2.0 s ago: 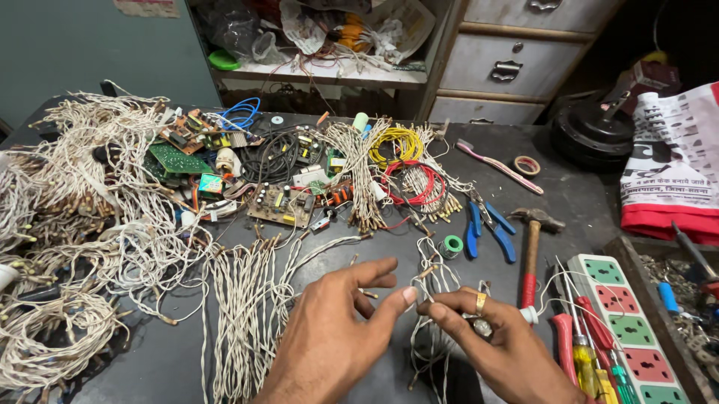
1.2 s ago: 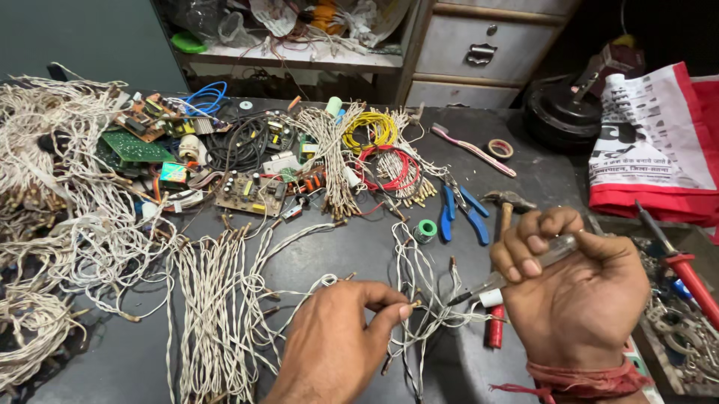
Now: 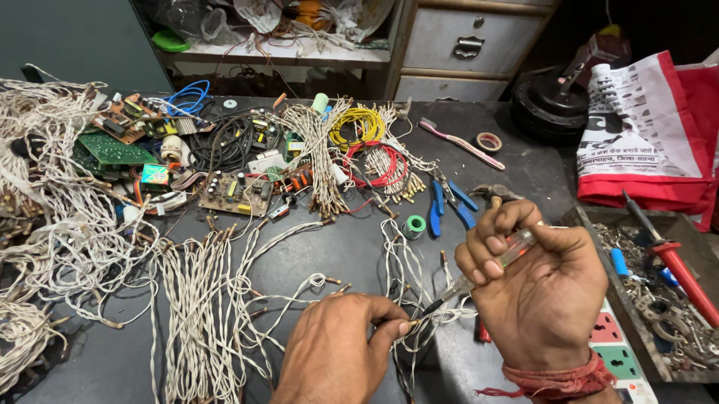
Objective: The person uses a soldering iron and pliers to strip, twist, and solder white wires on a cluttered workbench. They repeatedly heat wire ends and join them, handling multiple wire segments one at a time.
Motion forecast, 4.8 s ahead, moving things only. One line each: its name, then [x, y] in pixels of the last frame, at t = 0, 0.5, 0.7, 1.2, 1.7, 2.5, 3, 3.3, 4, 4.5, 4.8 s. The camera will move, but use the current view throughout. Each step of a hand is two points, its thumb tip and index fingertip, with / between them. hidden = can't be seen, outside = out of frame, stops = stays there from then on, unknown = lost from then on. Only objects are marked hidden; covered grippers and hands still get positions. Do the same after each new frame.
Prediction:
clear-handled tester screwdriver: [483, 269] [492, 264] [533, 259] [443, 298] [469, 288] [470, 291] [472, 283] [468, 282] [469, 279] [468, 280] [473, 277]
loose tangle of twisted white wires: [409, 305] [411, 304] [412, 304] [394, 287] [398, 291] [401, 296] [409, 297] [408, 296] [411, 295] stops
left hand: [406, 325]/[401, 316] [409, 317]/[403, 313] [394, 287]/[384, 279] [372, 250]/[365, 245] [381, 254]/[376, 246] [391, 274]/[387, 257] [394, 278]/[389, 265] [397, 272]/[394, 256] [396, 273]/[387, 263] [398, 275]/[387, 264] [403, 270]/[395, 257]
right hand: [550, 225]/[509, 230] [568, 218]/[527, 220] [551, 222]/[522, 231] [391, 287]/[392, 270] [411, 278]/[413, 250] [415, 279]/[411, 261] [424, 268]/[414, 258] [425, 263]/[416, 261] [428, 260]/[420, 259] [427, 261]/[421, 259] [432, 257]/[422, 255]

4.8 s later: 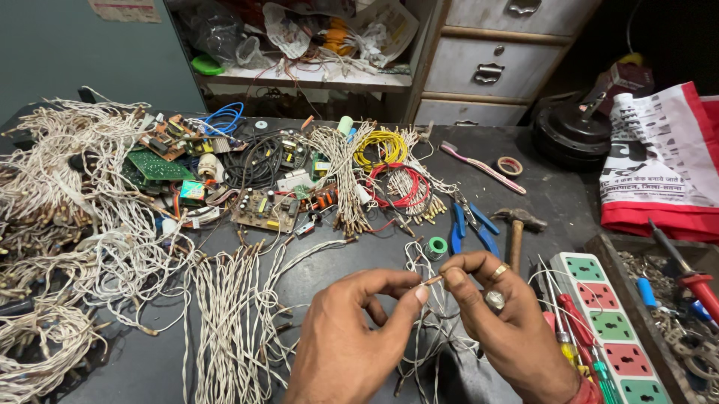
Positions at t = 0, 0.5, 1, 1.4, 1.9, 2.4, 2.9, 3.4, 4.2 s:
clear-handled tester screwdriver: [494, 302] [490, 308] [495, 306] [493, 307] [516, 300] [504, 315] [493, 316] [483, 318] [486, 315]
loose tangle of twisted white wires: [434, 316] [433, 317] [433, 316] [431, 317] [434, 310] [431, 309] [435, 292] [439, 333] [437, 340]
left hand: [425, 291]/[416, 277] [421, 299]/[409, 291] [423, 290]/[407, 284] [421, 295]/[412, 283] [359, 296]/[374, 260] [393, 334]/[407, 322] [428, 392]/[424, 373] [397, 291]/[376, 272] [412, 292]/[408, 272]
right hand: [453, 280]/[442, 277] [441, 290]/[437, 284] [451, 282]/[439, 269] [443, 289]/[433, 273] [480, 271]/[460, 263] [453, 285]/[454, 269] [408, 330]/[420, 324] [427, 320]/[422, 324] [427, 317]/[418, 310]

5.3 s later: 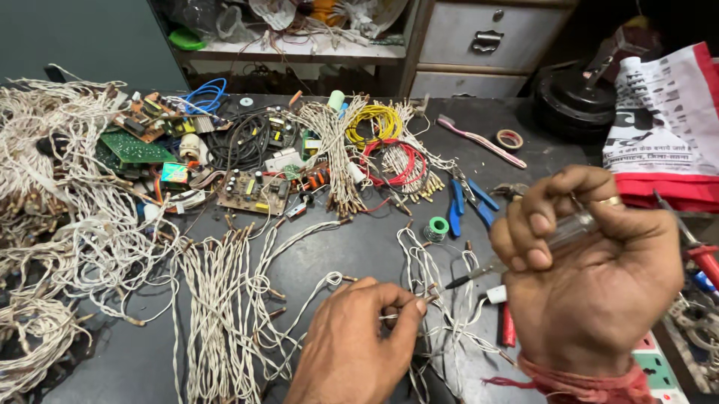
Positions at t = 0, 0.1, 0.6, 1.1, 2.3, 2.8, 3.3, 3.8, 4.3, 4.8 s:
clear-handled tester screwdriver: [528, 249] [533, 246] [525, 249] [516, 251] [511, 281] [530, 319] [539, 330] [494, 316] [442, 299] [434, 299]
loose tangle of twisted white wires: [444, 314] [442, 314] [442, 316] [440, 314] [436, 301] [447, 299] [450, 305] [434, 308] [421, 332] [421, 332]
single twisted white wire: [315, 294] [315, 294] [315, 294] [315, 294] [315, 294] [315, 294] [319, 301] [337, 298] [347, 272] [365, 273]
left hand: [416, 307]/[405, 307] [418, 303]/[406, 304] [418, 310]/[414, 306] [420, 311]/[413, 308] [336, 239]/[333, 218] [347, 307]/[344, 287] [336, 304]/[348, 273] [350, 283]/[352, 275] [369, 259]/[366, 258] [380, 263]/[372, 270]
right hand: [627, 200]/[569, 191] [627, 197]/[571, 184] [616, 205]/[561, 183] [596, 205]/[546, 185] [469, 272]/[465, 271] [514, 259]/[500, 266] [546, 249]/[552, 270] [475, 251]/[486, 227] [390, 289]/[388, 272] [389, 282]/[391, 267]

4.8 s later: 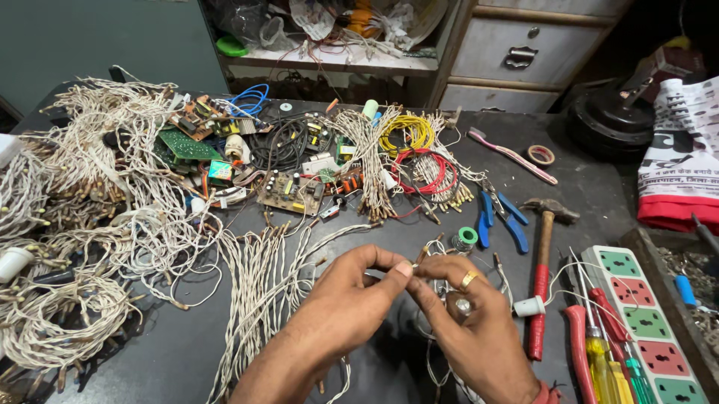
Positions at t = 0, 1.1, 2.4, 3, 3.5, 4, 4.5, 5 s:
clear-handled tester screwdriver: [460, 307] [569, 268] [505, 283] [503, 286] [556, 274] [576, 268] [569, 269] [564, 269]
single twisted white wire: [407, 272] [427, 294] [430, 286] [426, 287] [439, 286] [444, 293] stops
left hand: [407, 268]/[398, 275] [429, 295]/[420, 293] [428, 289]/[425, 285] [443, 286]/[428, 284] [437, 281]/[430, 287] [438, 288]/[432, 299] [441, 292]/[433, 300] [445, 293]/[435, 308]
right hand: [415, 288]/[417, 273] [669, 239]/[612, 242] [453, 281]/[443, 277] [461, 272]/[451, 275] [617, 229]/[556, 227] [702, 237]/[633, 250] [693, 233]/[626, 262] [676, 236]/[610, 263]

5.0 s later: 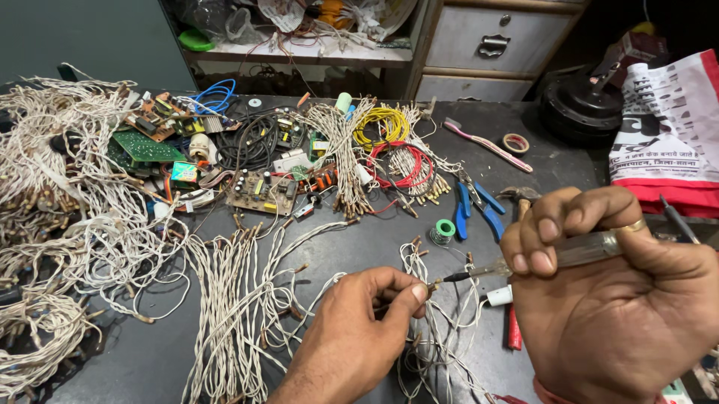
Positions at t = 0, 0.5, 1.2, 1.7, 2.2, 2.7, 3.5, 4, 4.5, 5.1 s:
clear-handled tester screwdriver: [539, 258] [535, 259] [551, 263] [563, 264] [559, 265] [543, 254] [553, 250] [555, 249] [542, 273] [495, 273]
single twisted white wire: [418, 292] [419, 293] [419, 290] [422, 291] [422, 292] [422, 295] [419, 291] [419, 288] [409, 274] [411, 271]
left hand: [425, 288]/[416, 303] [424, 289]/[416, 302] [417, 292]/[422, 283] [423, 291]/[426, 287] [424, 291]/[427, 286] [424, 296]/[422, 291] [420, 290]/[419, 298] [426, 285]/[417, 310] [412, 271]/[408, 281] [406, 275]/[411, 275]
right hand: [645, 219]/[583, 250] [647, 236]/[580, 250] [676, 249]/[609, 260] [688, 237]/[632, 267] [685, 235]/[625, 261] [656, 214]/[606, 215] [668, 214]/[621, 213] [673, 209]/[623, 217] [534, 213]/[510, 215] [446, 267]/[436, 262]

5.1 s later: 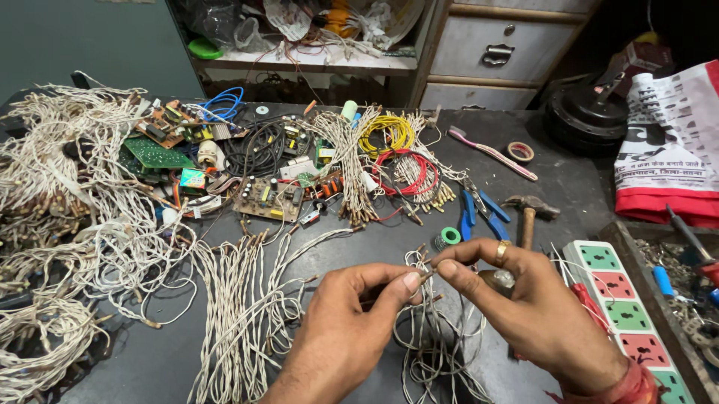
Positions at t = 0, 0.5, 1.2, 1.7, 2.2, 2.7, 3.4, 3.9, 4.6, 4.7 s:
clear-handled tester screwdriver: [500, 282] [495, 281] [491, 281] [492, 281] [487, 286] [477, 294] [474, 293] [478, 301] stops
single twisted white wire: [416, 278] [411, 279] [411, 271] [412, 268] [398, 252] [408, 257] [415, 260] [410, 261] stops
left hand: [411, 283]/[416, 282] [412, 279]/[405, 275] [401, 270]/[398, 268] [404, 275]/[399, 265] [389, 251]/[385, 255] [398, 261]/[396, 249] [408, 263]/[404, 253] [406, 259]/[397, 259] [400, 251]/[393, 254] [399, 255]/[394, 253]
right hand: [451, 275]/[441, 269] [447, 260]/[451, 265] [447, 259]/[440, 264] [451, 259]/[444, 262] [438, 266]/[433, 266] [430, 264]/[417, 263] [435, 261]/[421, 267] [421, 276]/[425, 263] [424, 272]/[414, 267] [423, 271]/[412, 266]

